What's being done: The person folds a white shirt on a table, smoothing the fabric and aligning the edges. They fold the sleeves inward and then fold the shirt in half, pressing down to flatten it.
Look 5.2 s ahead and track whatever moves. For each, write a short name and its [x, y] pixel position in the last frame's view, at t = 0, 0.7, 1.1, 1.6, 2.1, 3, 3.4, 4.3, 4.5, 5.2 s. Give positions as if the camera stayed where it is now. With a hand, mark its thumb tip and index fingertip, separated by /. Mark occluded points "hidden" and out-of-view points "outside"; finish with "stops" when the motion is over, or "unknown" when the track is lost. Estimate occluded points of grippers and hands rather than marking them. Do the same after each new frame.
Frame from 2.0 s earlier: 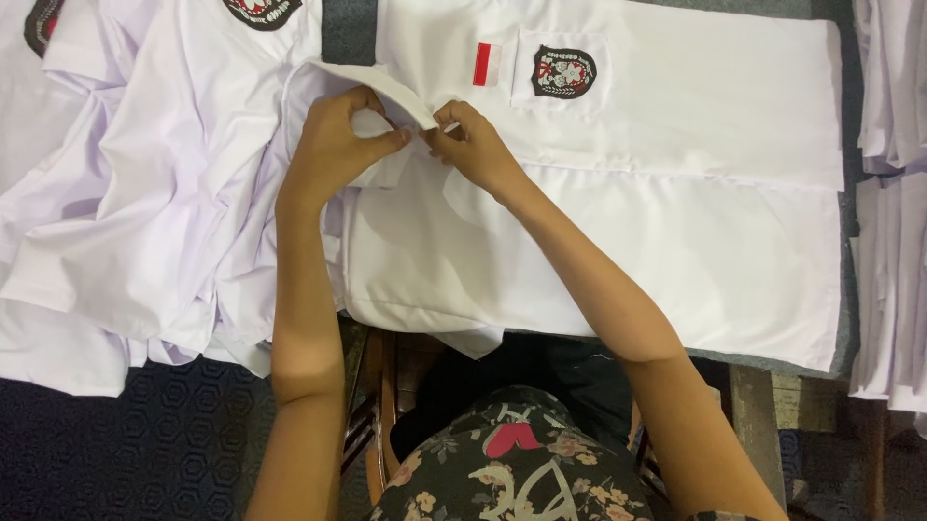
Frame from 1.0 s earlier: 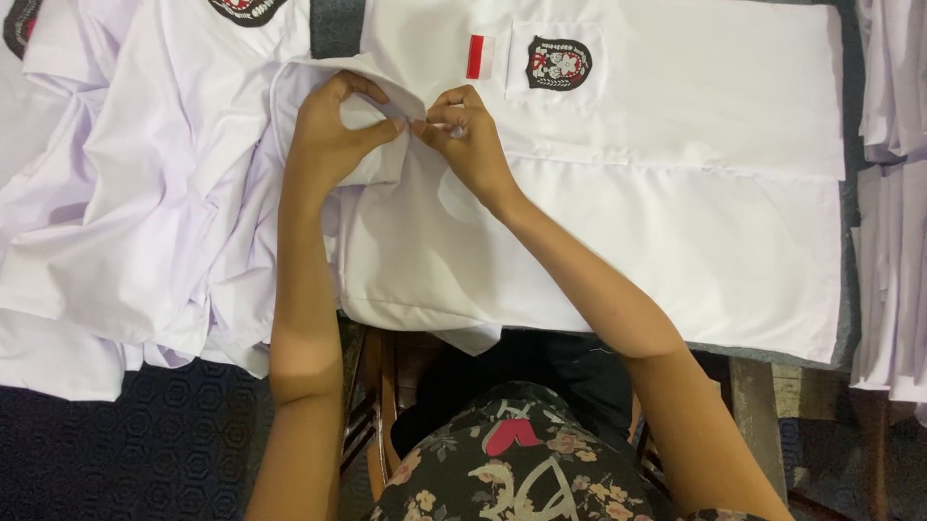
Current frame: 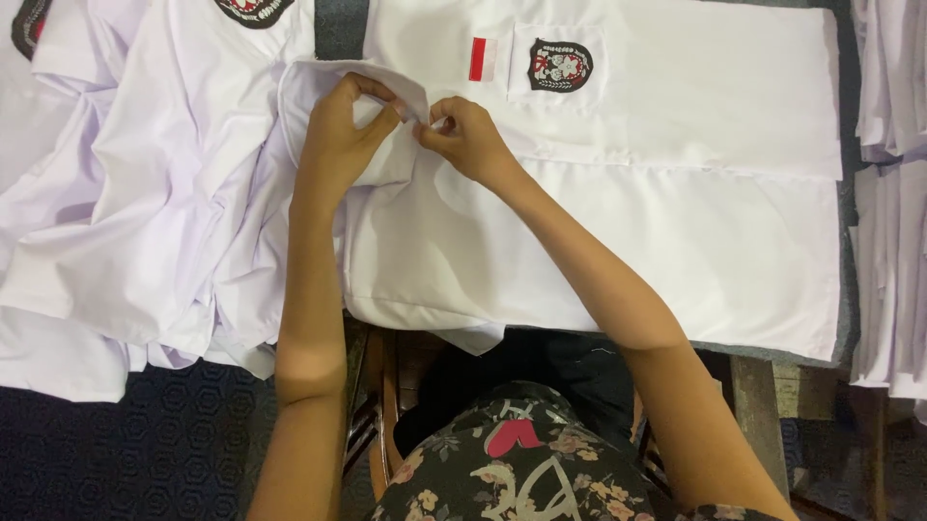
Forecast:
left hand: [395, 105]/[389, 99] [395, 111]/[366, 97] [393, 111]/[370, 112] [390, 114]/[369, 116] [410, 134]/[372, 158] [396, 126]/[376, 137] [400, 127]/[371, 137] [406, 116]/[365, 147] [402, 121]/[370, 149] [381, 126]/[362, 149]
right hand: [417, 128]/[436, 141] [432, 139]/[453, 143] [426, 136]/[454, 146] [417, 137]/[435, 154] [418, 141]/[427, 152] [411, 130]/[431, 141] [414, 127]/[427, 139] [423, 134]/[445, 134] [416, 139]/[441, 134] [418, 140]/[426, 118]

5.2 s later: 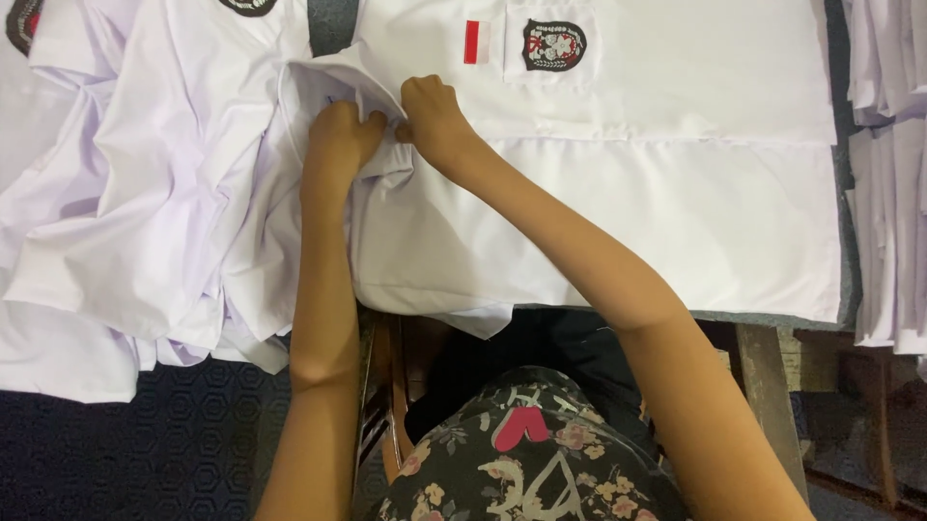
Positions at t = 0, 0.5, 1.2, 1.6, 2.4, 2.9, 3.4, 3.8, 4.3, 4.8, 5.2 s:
left hand: [375, 119]/[357, 144] [380, 115]/[358, 141] [382, 111]/[366, 138] [402, 108]/[383, 133] [397, 110]/[379, 135] [395, 109]/[379, 132] [397, 102]/[372, 131] [393, 102]/[375, 124] [395, 96]/[375, 91] [315, 80]/[328, 101] [323, 76]/[306, 129]
right hand: [412, 133]/[419, 110] [417, 126]/[421, 106] [422, 129]/[435, 111] [429, 120]/[451, 112] [440, 134]/[426, 127] [426, 120]/[436, 121] [430, 122]/[439, 116] [426, 115]/[433, 118] [438, 122]/[442, 114] [420, 145]/[391, 117] [422, 159]/[388, 149]

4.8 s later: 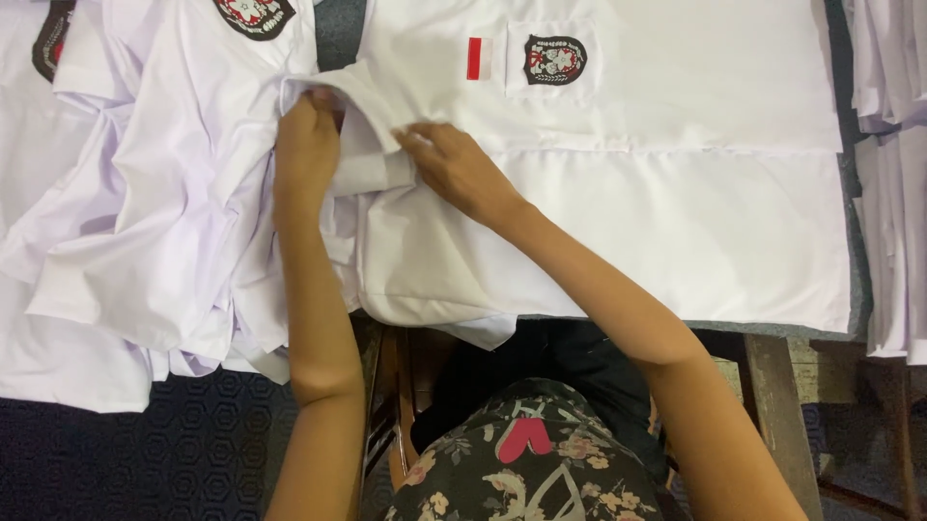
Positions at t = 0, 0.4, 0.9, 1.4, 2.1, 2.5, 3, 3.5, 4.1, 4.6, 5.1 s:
left hand: [323, 95]/[336, 115] [331, 92]/[314, 142] [286, 111]/[306, 120] [395, 161]/[361, 178] [366, 171]/[339, 189] [348, 167]/[345, 171] [338, 165]/[349, 142] [350, 169]/[351, 143] [339, 158]/[333, 105] [347, 151]/[318, 114] [349, 128]/[317, 130]
right hand: [426, 156]/[397, 129] [428, 169]/[394, 161] [439, 169]/[395, 162] [421, 157]/[412, 147] [420, 161]/[401, 151] [420, 155]/[397, 152] [409, 168]/[403, 154] [415, 153]/[415, 146] [515, 166]/[497, 138] [739, 152]/[742, 121] [815, 154]/[835, 182]

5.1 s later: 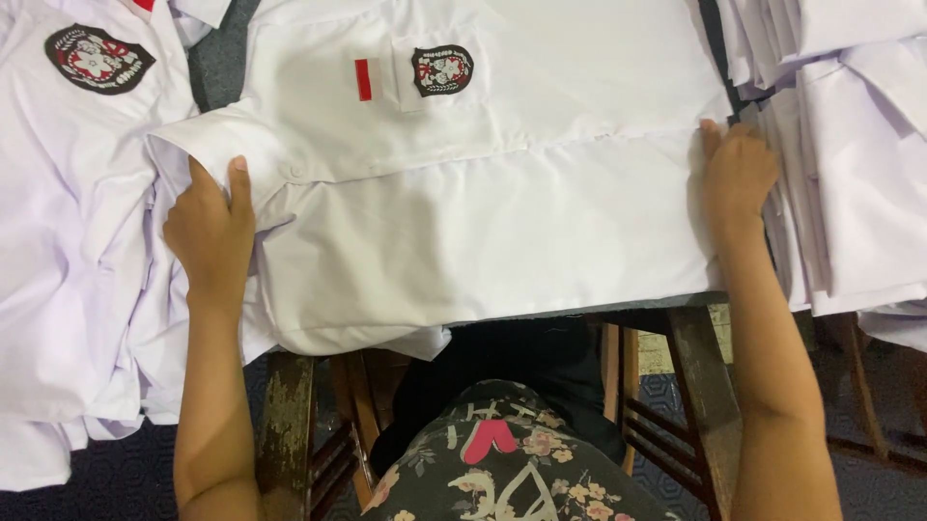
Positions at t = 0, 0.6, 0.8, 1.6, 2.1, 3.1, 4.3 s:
left hand: [235, 162]/[207, 167] [245, 184]/[190, 163] [322, 196]/[306, 177] [379, 173]/[376, 169] [376, 168]/[377, 175] [374, 153]/[375, 160] [368, 158]/[370, 164]
right hand: [708, 124]/[731, 148] [711, 149]/[749, 122] [572, 165]/[575, 143] [392, 165]/[397, 158] [393, 184]/[400, 172] [379, 179]/[390, 174] [382, 174]/[385, 174]

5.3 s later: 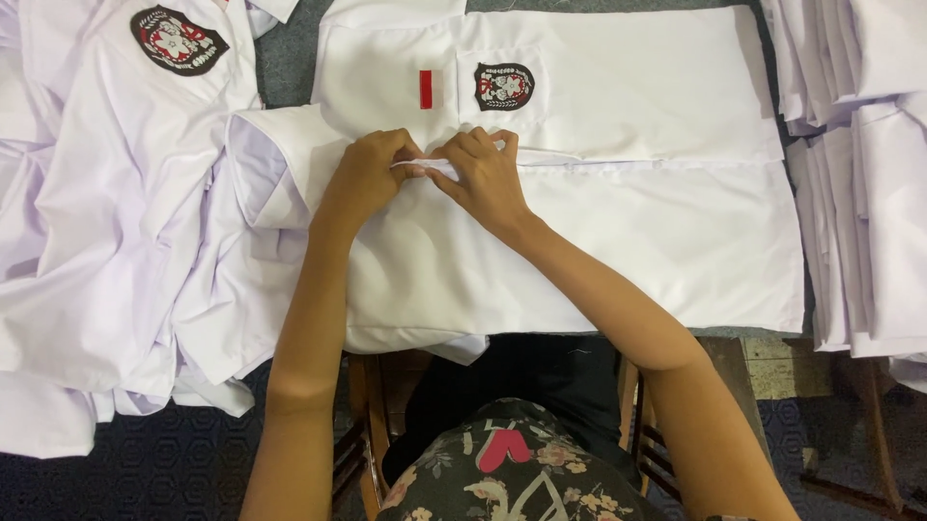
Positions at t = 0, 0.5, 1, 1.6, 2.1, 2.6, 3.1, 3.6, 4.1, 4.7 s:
left hand: [424, 168]/[417, 162] [424, 179]/[415, 175] [420, 178]/[412, 177] [420, 174]/[413, 167] [419, 165]/[420, 139] [477, 291]/[487, 236] [436, 289]/[460, 255] [383, 257]/[348, 184] [476, 199]/[476, 181] [498, 177]/[495, 173]
right hand: [428, 170]/[434, 158] [431, 171]/[438, 169] [428, 169]/[432, 170] [432, 170]/[435, 173] [493, 203]/[476, 176] [638, 167]/[635, 133] [720, 131]/[713, 106] [729, 127]/[725, 102] [546, 182]/[548, 167] [521, 172]/[523, 164]

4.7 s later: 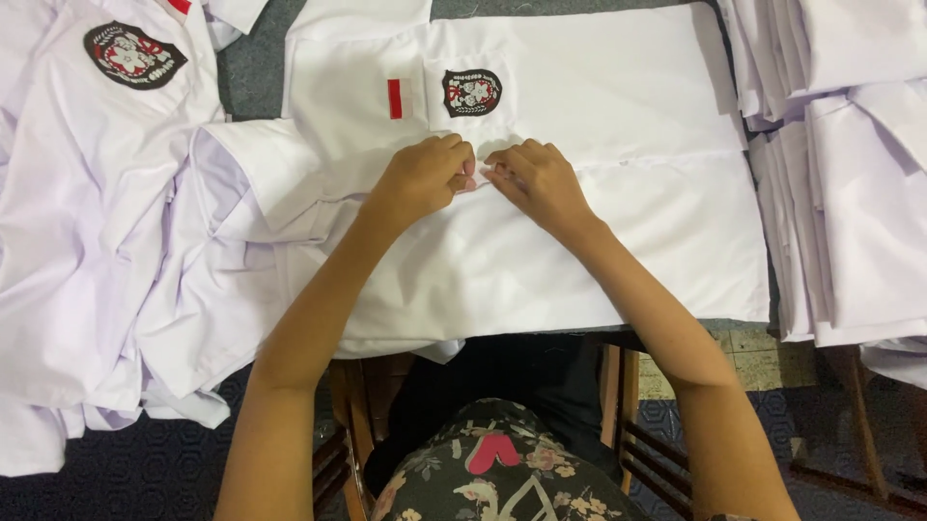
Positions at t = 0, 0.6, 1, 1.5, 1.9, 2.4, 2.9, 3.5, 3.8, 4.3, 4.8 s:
left hand: [468, 180]/[465, 176] [471, 172]/[469, 170] [471, 159]/[469, 166] [468, 151]/[466, 163] [469, 151]/[465, 162] [470, 156]/[466, 163] [469, 159]/[465, 165] [465, 179]/[466, 163] [464, 176]/[466, 163] stops

